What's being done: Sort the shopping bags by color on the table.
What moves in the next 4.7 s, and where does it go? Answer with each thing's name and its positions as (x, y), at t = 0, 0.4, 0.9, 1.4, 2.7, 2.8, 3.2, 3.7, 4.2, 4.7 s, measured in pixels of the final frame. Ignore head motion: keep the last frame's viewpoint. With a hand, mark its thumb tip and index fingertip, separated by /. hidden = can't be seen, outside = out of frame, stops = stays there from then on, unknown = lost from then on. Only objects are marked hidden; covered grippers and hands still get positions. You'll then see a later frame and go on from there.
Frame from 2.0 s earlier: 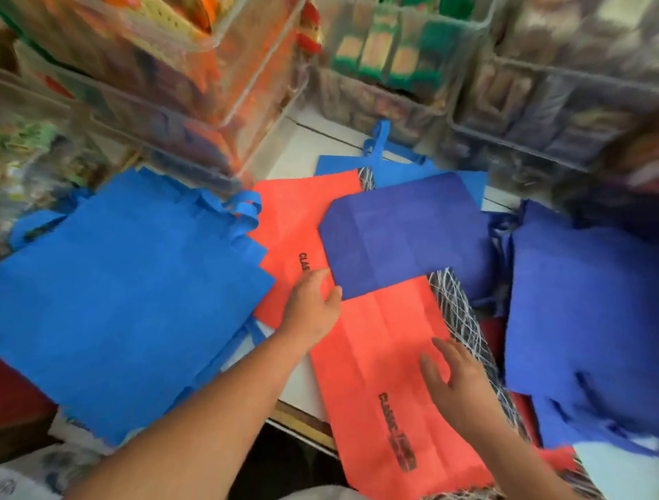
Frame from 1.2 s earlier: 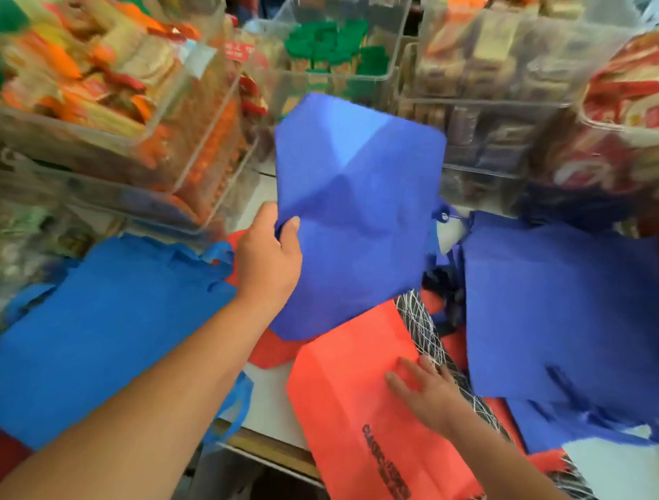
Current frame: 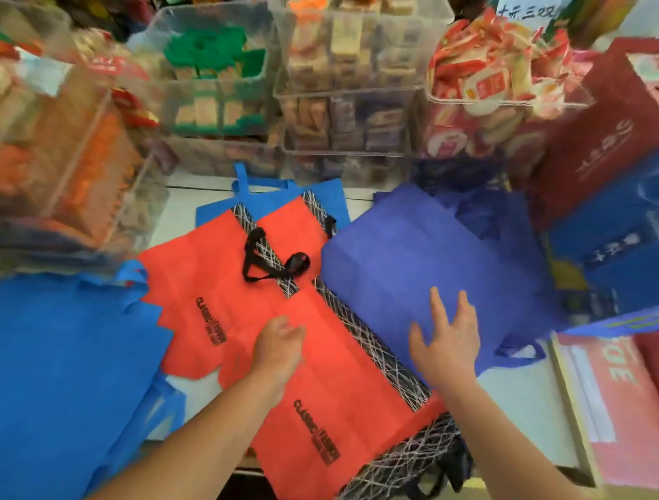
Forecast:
dark blue shopping bag: (422, 273) (445, 275) stops
red shopping bag with black handles: (201, 289) (197, 285) (227, 272) (242, 257) (312, 399) (307, 392) (318, 387) (251, 342) stops
red shopping bag with black handles: (293, 232) (293, 232) (293, 232) (293, 232) (293, 232) (293, 232) (293, 232) (268, 254) (221, 342) (309, 394)
left hand: (302, 327)/(290, 318) (195, 354)/(187, 348) (204, 334)/(169, 339) (221, 309)/(213, 318) (256, 440)/(249, 481) (239, 435)/(220, 459) (236, 373)/(230, 380) (251, 292)/(247, 299) (192, 376)/(196, 375) (208, 330)/(205, 326)
right hand: (411, 330)/(432, 295) (375, 330)/(384, 312) (281, 362)/(298, 325) (274, 366)/(298, 329) (388, 440)/(401, 427) (369, 423)/(383, 400) (282, 376)/(296, 343) (294, 364)/(314, 334) (292, 321)/(306, 304) (288, 384)/(302, 350)

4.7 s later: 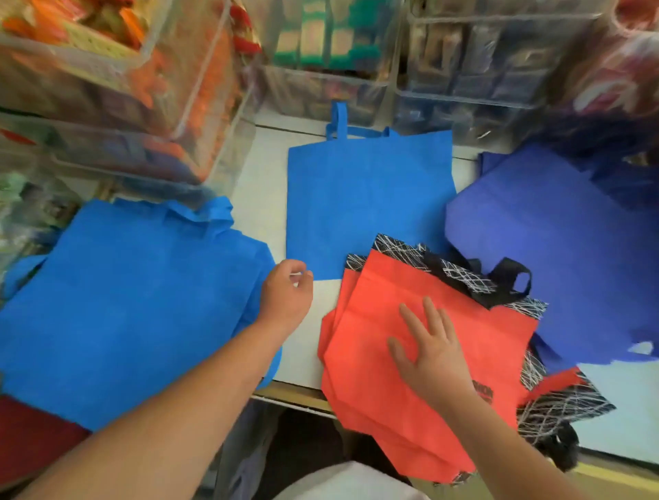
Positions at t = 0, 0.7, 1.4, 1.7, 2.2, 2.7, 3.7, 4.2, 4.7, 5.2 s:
red shopping bag with black handles: (345, 299) (345, 299) (345, 299) (345, 299) (345, 299) (354, 287) (346, 393) (305, 394) (263, 323) (250, 220)
red shopping bag with black handles: (427, 356) (394, 340) (394, 340) (394, 340) (417, 375) (441, 364) (458, 399) (433, 410) (380, 357) (337, 243)
red shopping bag with black handles: (412, 462) (412, 462) (412, 462) (412, 462) (412, 462) (434, 463) (399, 305) (386, 317) (355, 234) (329, 166)
light blue shopping bag: (366, 201) (334, 186) (152, 310) (155, 294) (143, 294) stops
left hand: (307, 277)/(301, 273) (278, 229)/(271, 242) (102, 421)/(116, 430) (129, 403)/(116, 411) (343, 373)/(323, 357) (368, 373)/(339, 347) (390, 437)/(358, 449) (368, 455)/(354, 446) (300, 398)/(294, 381) (285, 285)/(275, 272)
right hand: (391, 342)/(402, 310) (380, 329)/(394, 314) (216, 363)/(232, 336) (177, 356)/(193, 328) (397, 354)/(406, 338) (473, 379)/(497, 353) (535, 397)/(557, 359) (506, 418)/(512, 375) (440, 394)/(441, 347) (395, 283)/(407, 256)

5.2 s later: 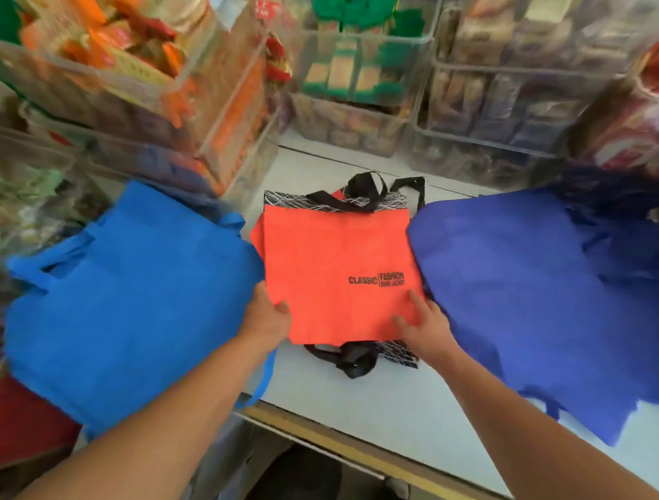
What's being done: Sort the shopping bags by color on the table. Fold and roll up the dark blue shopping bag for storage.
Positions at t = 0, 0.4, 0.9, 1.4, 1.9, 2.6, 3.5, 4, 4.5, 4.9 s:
dark blue shopping bag: (520, 294) (539, 291) (585, 287) (536, 303) (536, 303) (536, 303) (515, 337) (497, 346) (511, 391) (516, 408)
red shopping bag with black handles: (258, 237) (275, 232) (286, 224) (288, 214) (273, 191) (294, 293) stops
red shopping bag with black handles: (340, 270) (342, 260) (334, 247) (353, 239) (345, 221) (337, 236) stops
red shopping bag with black handles: (340, 195) (349, 188) (418, 233) hidden hidden hidden hidden hidden hidden hidden
dark blue shopping bag: (623, 258) (647, 266) outside (564, 283) stops
left hand: (284, 305)/(276, 290) (388, 369)/(390, 313) (366, 330)/(373, 294) (381, 341)/(380, 293) (342, 310)/(342, 273) (517, 378)/(486, 360) (533, 419)/(538, 425) (507, 470)/(470, 478) outside/(494, 482) (456, 463)/(446, 460)
right hand: (394, 317)/(410, 290) (430, 318)/(425, 280) (492, 333)/(482, 309) (391, 300)/(393, 274) (385, 295)/(390, 271) (602, 417)/(607, 393) (639, 404)/(657, 393) (609, 449)/(608, 425) outside/(614, 477) outside

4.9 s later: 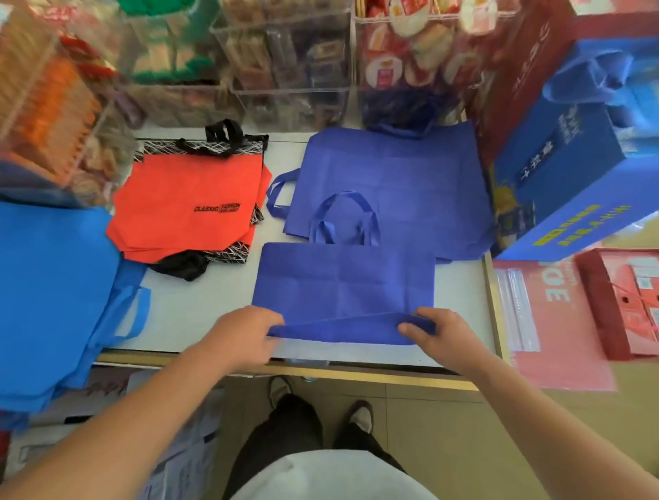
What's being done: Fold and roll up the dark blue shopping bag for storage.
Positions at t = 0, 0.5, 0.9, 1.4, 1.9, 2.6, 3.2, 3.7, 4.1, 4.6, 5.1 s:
dark blue shopping bag: (345, 292) (324, 317) (320, 316) (319, 311) (323, 302) (326, 305) (326, 314) (311, 311) (321, 316) (344, 317) (344, 324)
left hand: (279, 336)/(274, 338) (246, 309)/(234, 286) (289, 349)/(292, 304) (272, 346)/(282, 330) (257, 302)/(239, 312) (268, 294)/(270, 281) (273, 308)/(260, 287) (257, 309)/(243, 328) (259, 313)/(270, 320) (323, 315)/(324, 305) (319, 358)/(329, 323)
right hand: (399, 327)/(410, 331) (391, 297)/(400, 307) (354, 307)/(365, 279) (314, 348)/(323, 305) (380, 297)/(385, 302) (393, 286)/(396, 279) (320, 310)/(337, 284) (302, 346)/(290, 311) (306, 343)/(305, 336) (352, 284)/(364, 280) (357, 279)/(359, 279)

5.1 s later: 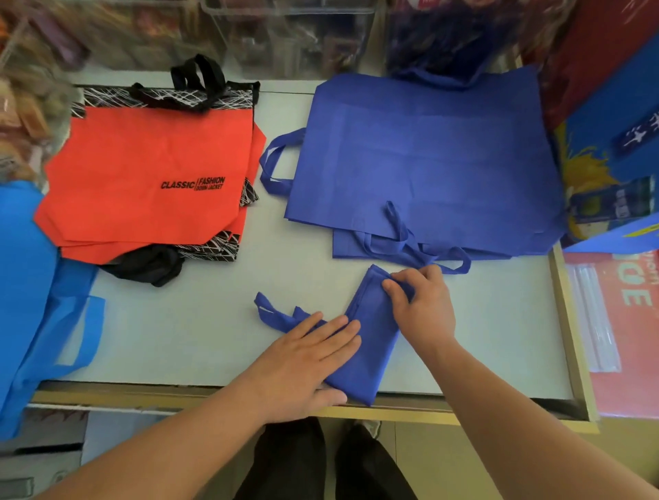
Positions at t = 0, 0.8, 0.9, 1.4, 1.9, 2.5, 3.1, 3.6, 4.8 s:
dark blue shopping bag: (366, 335) (371, 328) (370, 331) (361, 335) (359, 342) (371, 362) (230, 265) (339, 192) (283, 161)
left hand: (342, 390)/(351, 340) (369, 305)/(358, 311) (370, 297)/(359, 302) (360, 346)/(367, 286) (361, 350)/(363, 300) (340, 322)/(351, 284) (236, 292)/(197, 165) (113, 243)/(121, 238) (229, 316)/(208, 261)
right hand: (388, 281)/(390, 280) (402, 287)/(394, 309) (401, 291)/(387, 312) (376, 319)/(378, 305) (366, 316)/(363, 308) (348, 302)/(349, 269) (248, 188)/(252, 209) (351, 117)/(355, 146) (277, 65)/(327, 111)

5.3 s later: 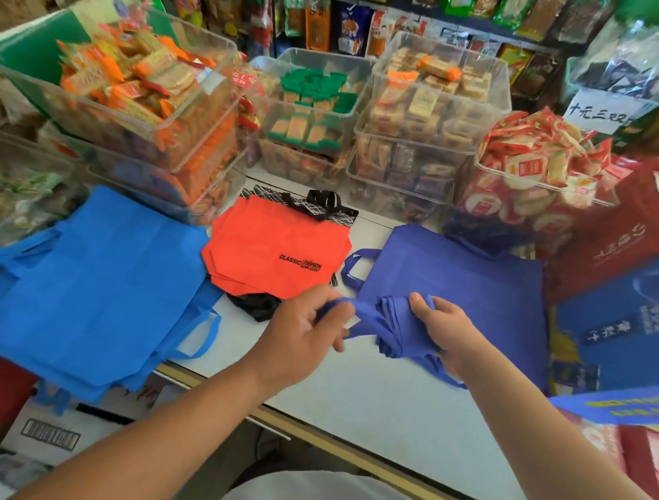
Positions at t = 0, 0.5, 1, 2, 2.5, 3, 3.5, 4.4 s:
dark blue shopping bag: (404, 326) (417, 321) (407, 336) (356, 381) (350, 375) stops
left hand: (350, 305)/(344, 320) (334, 334)/(347, 327) (337, 355)/(349, 347) (311, 376)/(315, 373) (317, 390)/(321, 377) (311, 389)/(305, 382) (336, 352)/(329, 357) (329, 352)/(330, 358)
right hand: (409, 296)/(410, 318) (425, 293)/(424, 300) (400, 303)/(408, 316) (363, 376)/(367, 374) (335, 369)/(360, 375) (334, 368)/(360, 375) (344, 372)/(360, 380) (343, 364)/(360, 378)

